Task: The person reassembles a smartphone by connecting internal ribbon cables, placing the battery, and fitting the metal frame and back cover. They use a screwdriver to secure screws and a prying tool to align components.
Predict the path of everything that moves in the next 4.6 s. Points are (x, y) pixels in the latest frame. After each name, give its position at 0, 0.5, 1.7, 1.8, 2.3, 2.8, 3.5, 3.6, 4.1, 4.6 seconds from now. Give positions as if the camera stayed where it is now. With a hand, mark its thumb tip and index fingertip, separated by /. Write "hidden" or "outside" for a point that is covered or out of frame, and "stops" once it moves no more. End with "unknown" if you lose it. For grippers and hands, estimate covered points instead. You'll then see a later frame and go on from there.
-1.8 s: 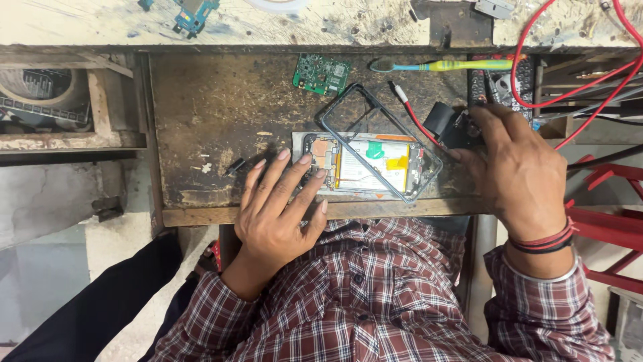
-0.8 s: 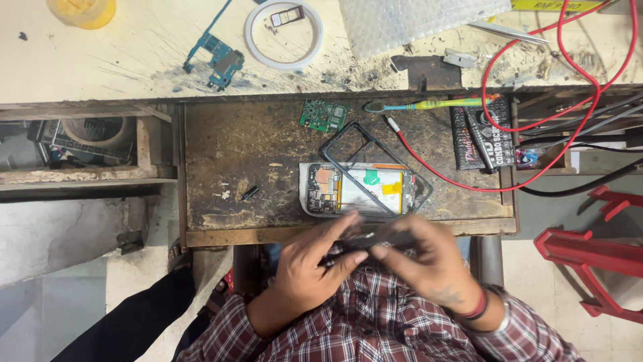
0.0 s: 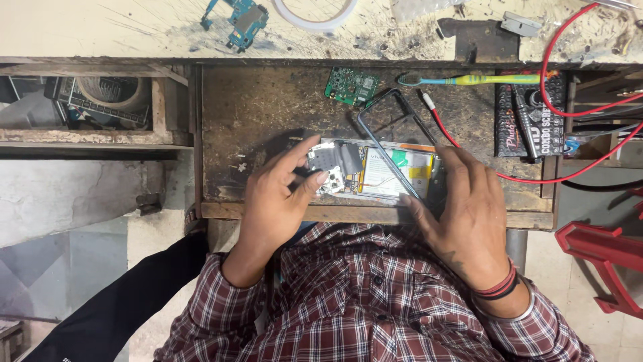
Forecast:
blue-grey metal phone frame: (405, 148) (411, 145) (405, 148) (405, 150) (396, 160) (385, 173) stops
black motherboard cover plate: (332, 165) (346, 167) (349, 170) (348, 173) (354, 167) stops
left hand: (327, 173)/(315, 135) (341, 172)/(334, 135) (350, 191)/(349, 152) (351, 192)/(349, 153) (353, 200)/(333, 133) (357, 214)/(340, 139) (346, 188)/(350, 142) stops
right hand: (406, 199)/(445, 145) (411, 198)/(458, 153) (409, 202)/(452, 163) (410, 203)/(452, 164) (416, 209)/(446, 162) (421, 215)/(419, 164) (418, 213)/(428, 148) (418, 214)/(427, 147) (418, 211)/(426, 145) (417, 210)/(422, 151)

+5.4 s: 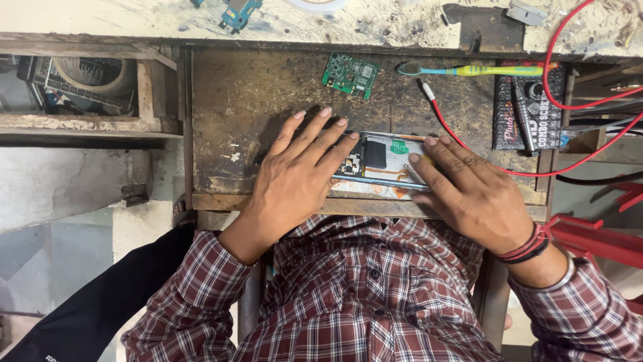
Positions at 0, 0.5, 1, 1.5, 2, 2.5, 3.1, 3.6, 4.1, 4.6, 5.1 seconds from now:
opened Vivo smartphone: (387, 161) (386, 161) (393, 178) (391, 180) (382, 181) (381, 180) (389, 192) (415, 194) (422, 187) (399, 178) (396, 175)
blue-grey metal phone frame: (387, 164) (386, 168) (393, 187) (391, 185) (382, 185) (382, 184) (389, 194) (420, 212) (422, 187) (399, 178) (396, 175)
left hand: (329, 167)/(353, 136) (343, 167)/(360, 152) (342, 176)/(361, 169) (334, 184)/(369, 176) (340, 184)/(372, 179) (352, 183)/(375, 179) (361, 195)/(365, 175) (402, 197)/(421, 193) (388, 186)/(396, 170) (350, 181)/(375, 159) (355, 174)/(370, 161)
right hand: (428, 192)/(413, 157) (437, 185)/(417, 161) (442, 194)/(430, 167) (436, 192)/(422, 172) (414, 193)/(394, 169) (408, 195)/(389, 162) (417, 198)/(416, 176) (436, 212)/(440, 191) (450, 197)/(475, 174) (434, 184)/(440, 172) (435, 184)/(438, 171)

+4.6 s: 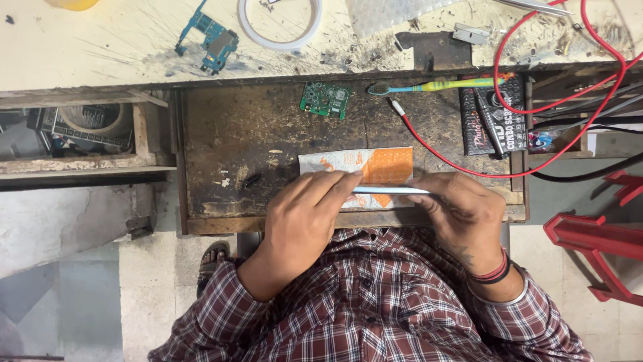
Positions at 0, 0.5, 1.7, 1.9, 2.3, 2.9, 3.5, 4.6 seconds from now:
opened Vivo smartphone: (380, 190) (378, 187) (378, 193) (374, 196) (372, 196) (438, 208) (398, 195) (383, 200)
blue-grey metal phone frame: (380, 190) (378, 187) (378, 193) (374, 196) (372, 193) (438, 210) (398, 203) (383, 210)
left hand: (334, 196)/(355, 174) (339, 189)/(352, 177) (335, 194)/(334, 173) (332, 197)/(329, 178) (343, 210)/(347, 183) (392, 225)/(396, 183) (349, 210)/(374, 181) (343, 195)/(366, 192)
right hand: (415, 193)/(418, 181) (416, 193)/(416, 180) (419, 201)/(422, 188) (415, 202)/(418, 190) (404, 210)/(407, 194) (396, 213)/(397, 200) (420, 208)/(427, 191) (405, 205)/(407, 188)

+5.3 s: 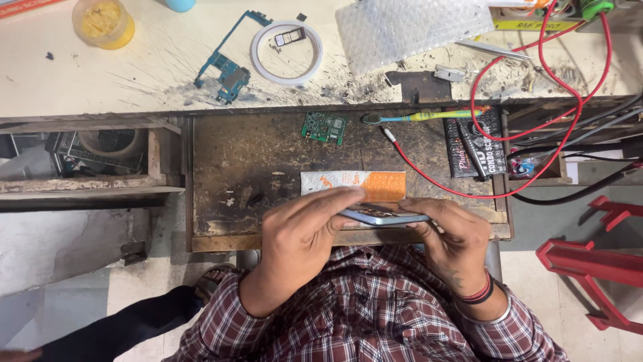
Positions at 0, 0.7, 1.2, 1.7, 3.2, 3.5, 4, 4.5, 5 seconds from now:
opened Vivo smartphone: (380, 214) (387, 202) (362, 180) (343, 145) (371, 192) (363, 193) stops
blue-grey metal phone frame: (380, 220) (387, 200) (362, 180) (343, 145) (371, 192) (363, 193) stops
black motherboard cover plate: hidden hidden hidden hidden (342, 183) (333, 188) stops
left hand: (355, 210)/(361, 189) (359, 198)/(368, 180) (333, 172)/(391, 143) (282, 109)/(376, 121) (340, 230)/(318, 141) (339, 234)/(319, 152) (338, 229)/(325, 159) (338, 231)/(328, 162) (340, 231)/(331, 163)
right hand: (408, 217)/(407, 204) (402, 216)/(401, 203) (383, 207)/(375, 197) (396, 195)/(396, 173) (420, 209)/(405, 199) (405, 226)/(389, 206) (439, 138)/(437, 120) (424, 86)/(419, 69) (484, 173)/(495, 164)

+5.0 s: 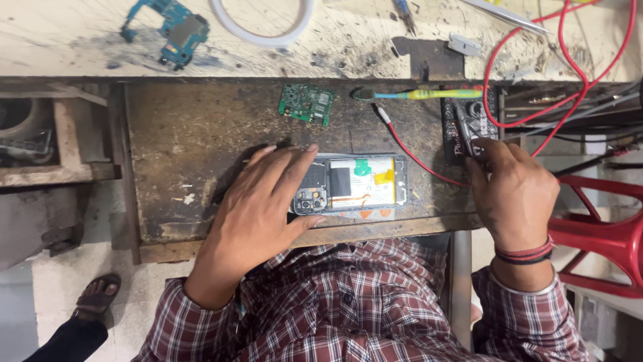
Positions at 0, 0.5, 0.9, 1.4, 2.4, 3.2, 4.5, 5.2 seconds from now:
dark metal tweezers: (464, 133) (463, 144) (443, 144) (450, 156) stops
blue screwdriver: (404, 13) (404, 13) (404, 13) (400, 3) outside outside (379, 119) (376, 121)
left hand: (320, 223)/(311, 145) (321, 221)/(311, 145) (320, 219)/(312, 145) (321, 220)/(311, 146) (323, 220)/(316, 146) (321, 223)/(313, 146) (308, 137)/(302, 128) (307, 136)/(303, 128)
right hand: (471, 157)/(483, 148) (478, 159)/(486, 152) (463, 158)/(472, 151) (410, 28)/(424, 18) outside outside (362, 126)/(370, 115) (358, 129)/(366, 118)

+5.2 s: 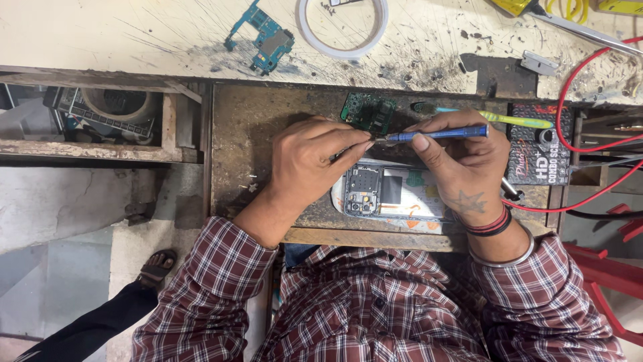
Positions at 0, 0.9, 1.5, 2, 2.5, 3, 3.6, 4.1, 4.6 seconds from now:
blue screwdriver: (437, 134) (441, 149) (440, 156) (563, 120) (575, 127) (561, 125) (487, 137) (422, 168) (400, 174)
bubble wrap pouch: hidden hidden hidden hidden hidden (294, 140) (295, 129) (279, 119) (279, 119)
left hand: (366, 143)/(364, 135) (373, 173)/(371, 155) (371, 165)/(367, 153) unknown
right hand: (417, 140)/(427, 130) (430, 155)/(474, 107) (427, 164)/(472, 121) (572, 110)/outside (589, 121)/outside (560, 120)/(635, 110) (472, 135)/(530, 107) (406, 176)/(434, 135) (388, 185)/(412, 150)

